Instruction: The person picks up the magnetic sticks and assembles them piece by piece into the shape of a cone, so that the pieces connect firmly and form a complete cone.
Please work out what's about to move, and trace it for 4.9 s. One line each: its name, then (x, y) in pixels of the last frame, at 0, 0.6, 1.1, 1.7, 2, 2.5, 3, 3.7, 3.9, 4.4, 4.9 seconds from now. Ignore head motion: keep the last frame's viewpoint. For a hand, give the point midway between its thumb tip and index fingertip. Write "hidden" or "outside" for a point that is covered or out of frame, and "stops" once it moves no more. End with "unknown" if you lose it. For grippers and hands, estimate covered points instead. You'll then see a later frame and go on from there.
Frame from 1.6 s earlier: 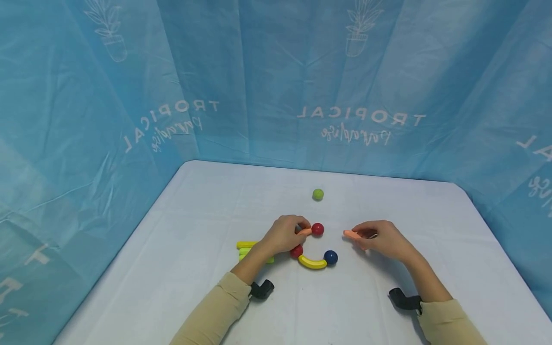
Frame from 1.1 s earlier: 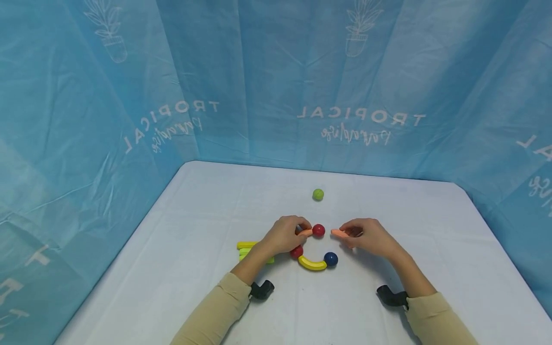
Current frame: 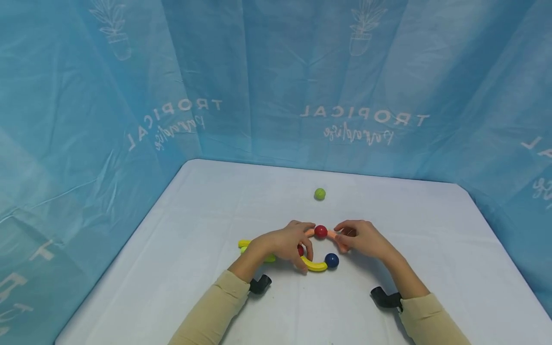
orange curved magnetic stick: (336, 238) (335, 240) (335, 241) (335, 243) (335, 244) (334, 245) (334, 247) (332, 252) stops
blue magnetic ball: (332, 261) (333, 259) (334, 260) (333, 262) (332, 263) (331, 265) (329, 266) (324, 267) stops
yellow straight magnetic stick: (246, 243) (246, 243) (246, 243) (246, 243) (262, 244) (264, 241) (268, 231) (286, 226) (291, 226) (295, 234) (298, 234)
left hand: (304, 265) (305, 265) (306, 263) (273, 237) (263, 242) (264, 237) (272, 225) (283, 218) (285, 218) (290, 226) (293, 226)

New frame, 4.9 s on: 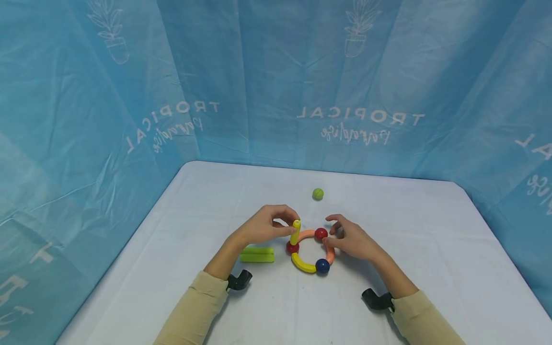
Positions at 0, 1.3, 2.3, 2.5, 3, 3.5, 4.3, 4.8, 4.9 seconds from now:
orange curved magnetic stick: (330, 251) (333, 252) (322, 256) (319, 256) (314, 255) (310, 256) (308, 254) stops
orange curved magnetic stick: (305, 234) (317, 227) (317, 227) (317, 226) stops
yellow curved magnetic stick: (302, 266) (300, 249) (293, 241) (292, 239) (295, 231) (290, 236) (297, 227) (301, 222) (301, 221)
red magnetic ball: (321, 235) (333, 234) (330, 239) (330, 239) (328, 241) (326, 242) stops
red magnetic ball: (292, 248) (301, 232) (301, 227) (302, 224) (304, 222) (304, 221) (308, 219) stops
blue magnetic ball: (322, 266) (317, 259) (303, 256) (300, 253) (296, 249) (293, 248) (292, 243) stops
yellow straight magnetic stick: (295, 233) (304, 218) (304, 212) (305, 211) (307, 208) (308, 208) (311, 206) stops
lime green straight magnetic stick: (257, 251) (256, 251) (277, 229) (281, 227) (289, 228) (294, 233) (294, 228) (295, 224) (295, 223)
left hand: (292, 226) (266, 249) (278, 219) (279, 218) (285, 218) (290, 223) (282, 227) (268, 256) (266, 258)
right hand: (318, 230) (324, 234) (321, 240) (320, 241) (316, 242) (314, 244) stops

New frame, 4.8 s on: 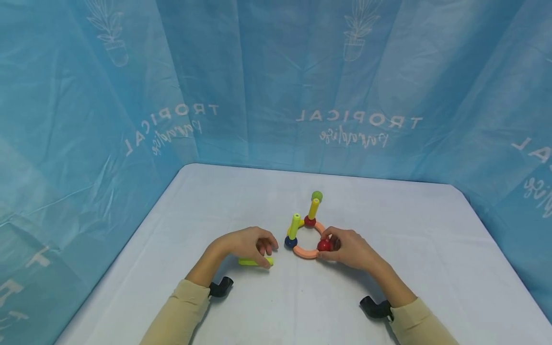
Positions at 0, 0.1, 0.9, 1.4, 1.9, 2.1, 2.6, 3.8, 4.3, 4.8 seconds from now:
orange curved magnetic stick: (305, 254) (305, 255) (303, 256) (299, 257) (290, 252) stops
orange curved magnetic stick: (321, 229) (321, 230) (323, 235) (324, 239) (322, 249) stops
red magnetic ball: (323, 246) (323, 247) (322, 251) (318, 255) (308, 259) stops
red magnetic ball: (310, 221) (310, 222) (312, 224) (314, 227) (318, 231) stops
yellow straight magnetic stick: (313, 209) (313, 210) (316, 212) (317, 214) (321, 219) stops
lime green straight magnetic stick: (256, 262) (257, 261) (262, 257) (271, 250) (278, 242) (284, 239) (298, 241) (308, 248) stops
left hand: (267, 259) (265, 261) (267, 255) (273, 242) (276, 234) (280, 231) (292, 234) (303, 244) (300, 239) (282, 217)

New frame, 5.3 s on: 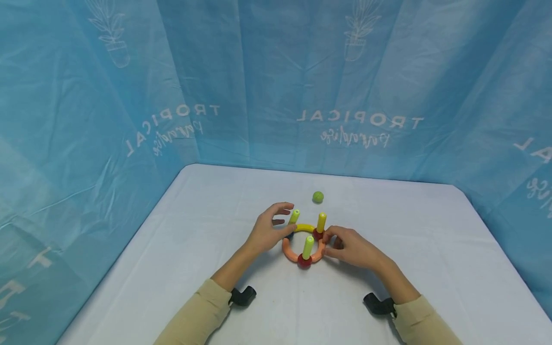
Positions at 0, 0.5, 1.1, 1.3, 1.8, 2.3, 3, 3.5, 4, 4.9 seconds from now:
green magnetic ball: (318, 197) (318, 197) (318, 197) (318, 197) (317, 197) (320, 195) (314, 195) (308, 205) (303, 213) (305, 215)
left hand: (289, 215) (290, 222) (290, 222) (290, 222) stops
right hand: (317, 246) (319, 226) (319, 201) (315, 197) (309, 197) (312, 194) (306, 194) (303, 204) (298, 213) (315, 222)

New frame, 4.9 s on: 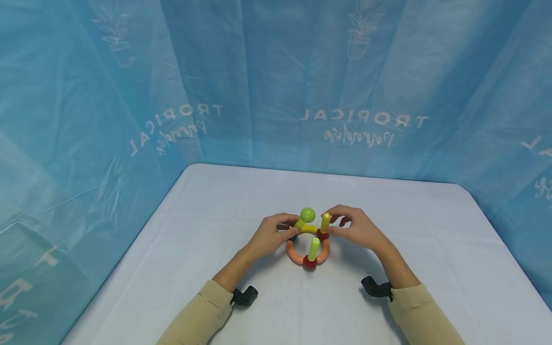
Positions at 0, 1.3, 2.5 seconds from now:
right hand: (318, 222) (312, 227) (307, 251)

